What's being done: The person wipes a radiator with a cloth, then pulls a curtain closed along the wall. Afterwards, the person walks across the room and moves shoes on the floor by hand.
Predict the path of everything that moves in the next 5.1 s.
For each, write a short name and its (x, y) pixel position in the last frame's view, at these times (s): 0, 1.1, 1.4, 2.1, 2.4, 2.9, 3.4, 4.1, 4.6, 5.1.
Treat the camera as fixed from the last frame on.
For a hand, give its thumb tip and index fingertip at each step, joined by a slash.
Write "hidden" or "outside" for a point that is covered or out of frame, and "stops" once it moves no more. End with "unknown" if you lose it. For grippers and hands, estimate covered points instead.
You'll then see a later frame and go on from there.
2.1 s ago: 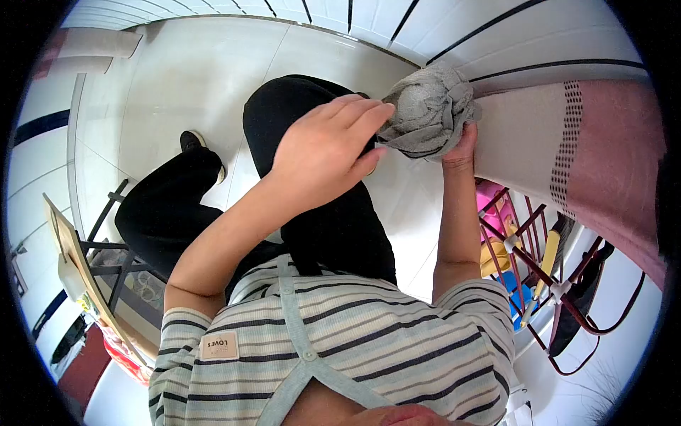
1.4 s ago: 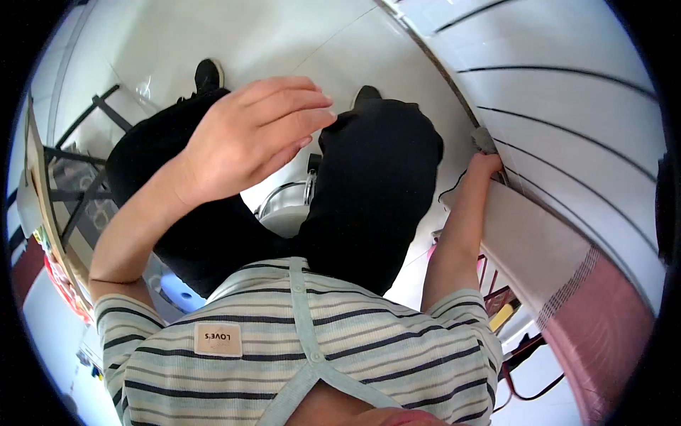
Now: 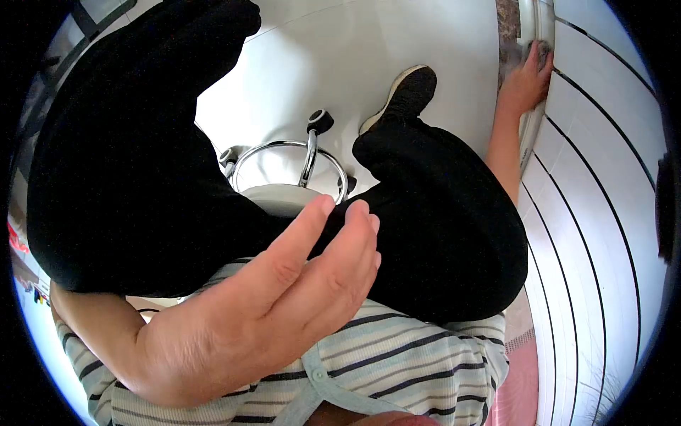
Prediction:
gray cleaning cloth: (526, 55) (510, 23) outside (508, 70) (499, 152) (508, 84) (499, 121) outside hidden hidden
left hand: (299, 283)/(351, 261) (272, 261)/(330, 221) (283, 271)/(350, 224) (306, 269)/(387, 219) (316, 278)/(394, 237) (322, 254)/(406, 204) (350, 223)/(440, 138) (401, 259)/(523, 97) unknown
right hand: (528, 63)/(535, 42) (509, 38)/(509, 20) (507, 3)/outside (514, 81)/(511, 62) (495, 165)/(505, 160) (514, 91)/(510, 86) (488, 111)/(500, 111) (511, 2)/outside unknown

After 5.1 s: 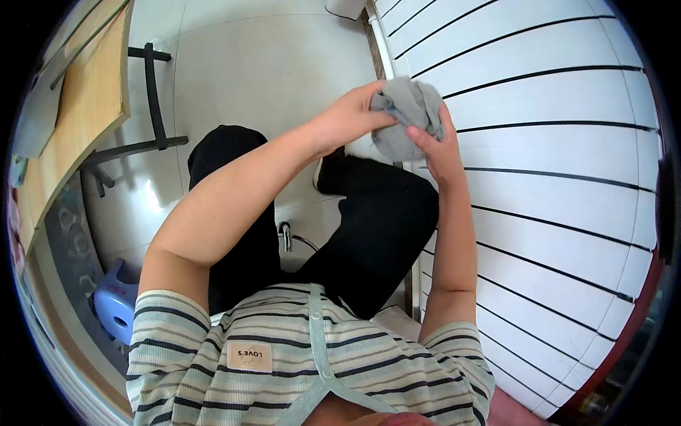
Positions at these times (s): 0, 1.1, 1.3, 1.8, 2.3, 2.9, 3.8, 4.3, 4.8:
gray cleaning cloth: (408, 117) (400, 129) (394, 101) (398, 97) (400, 86) (389, 66) (372, 40) (367, 23) (369, 26)
left hand: (400, 118)/(404, 92) (360, 109)/(372, 87) (363, 107)/(375, 85) (352, 101)/(367, 81) (351, 94)/(361, 70) (347, 47)/(345, 31) (329, 19)/outside outside outside
right hand: (408, 128)/(415, 95) (395, 134)/(395, 129) (392, 104)/(392, 100) (401, 111)/(393, 98) (405, 91)/(404, 81) (391, 84)/(389, 74) (376, 41)/(375, 34) (362, 28)/(361, 26) (364, 32)/(365, 30)

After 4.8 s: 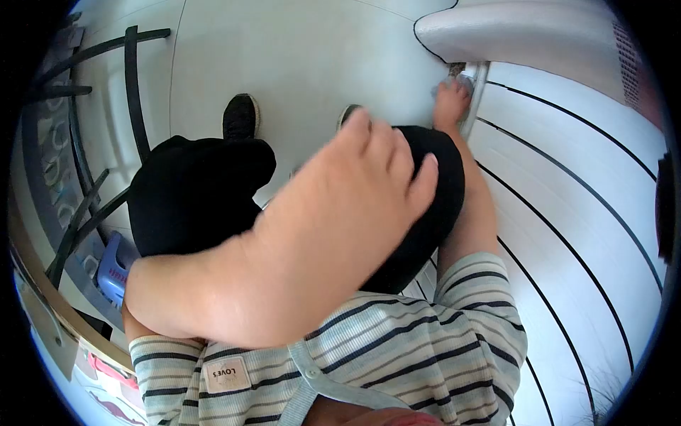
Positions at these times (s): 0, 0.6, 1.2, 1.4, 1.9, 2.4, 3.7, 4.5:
gray cleaning cloth: (454, 85) (574, 85) hidden hidden hidden hidden (496, 198) (550, 273)
left hand: (375, 204)/(419, 162) (374, 99)/(400, 56) (384, 81)/(404, 37) (384, 79)/(403, 37) (380, 87)/(398, 46) (365, 84)/(381, 40) (343, 75)/(357, 30) (566, 289)/(576, 255)
right hand: (443, 91)/(446, 86) (569, 109)/(576, 83) unknown

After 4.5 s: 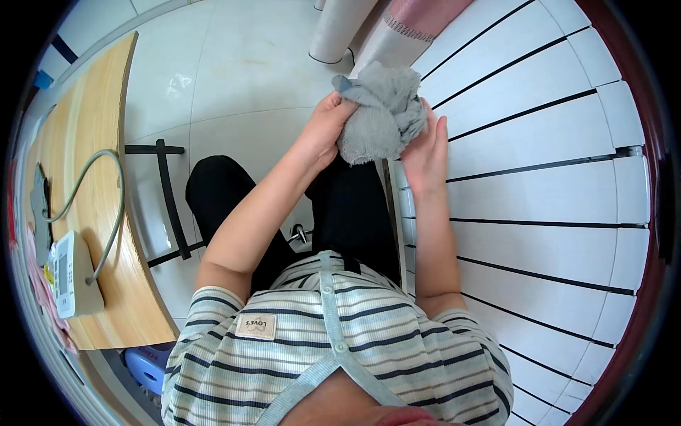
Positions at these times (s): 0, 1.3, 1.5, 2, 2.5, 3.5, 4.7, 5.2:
gray cleaning cloth: (380, 112) (388, 107) (396, 67) (397, 47) (397, 48) outside outside outside
pink and silver curtain: (394, 27) (394, 27) (394, 27) (394, 27) outside outside outside outside
left hand: (362, 97)/(369, 93) (297, 98)/(287, 83) (305, 95)/(298, 78) (311, 58)/(306, 41) (385, 21)/(391, 6) outside outside unknown
right hand: (446, 117)/(417, 101) (386, 123)/(388, 123) (397, 76)/(397, 68) (396, 52)/(393, 44) (396, 53)/(393, 45) outside outside unknown

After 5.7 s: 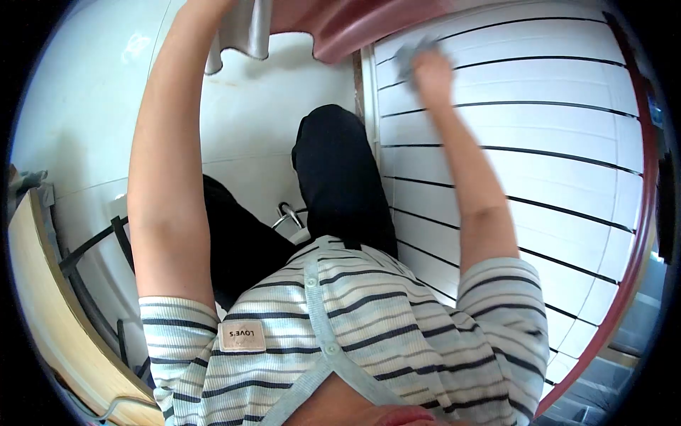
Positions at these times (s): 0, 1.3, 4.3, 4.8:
pink and silver curtain: (330, 23) (398, 57) hidden hidden
left hand: outside (383, 38)/outside unknown
right hand: (407, 81)/(409, 78) (389, 109)/(389, 104) unknown

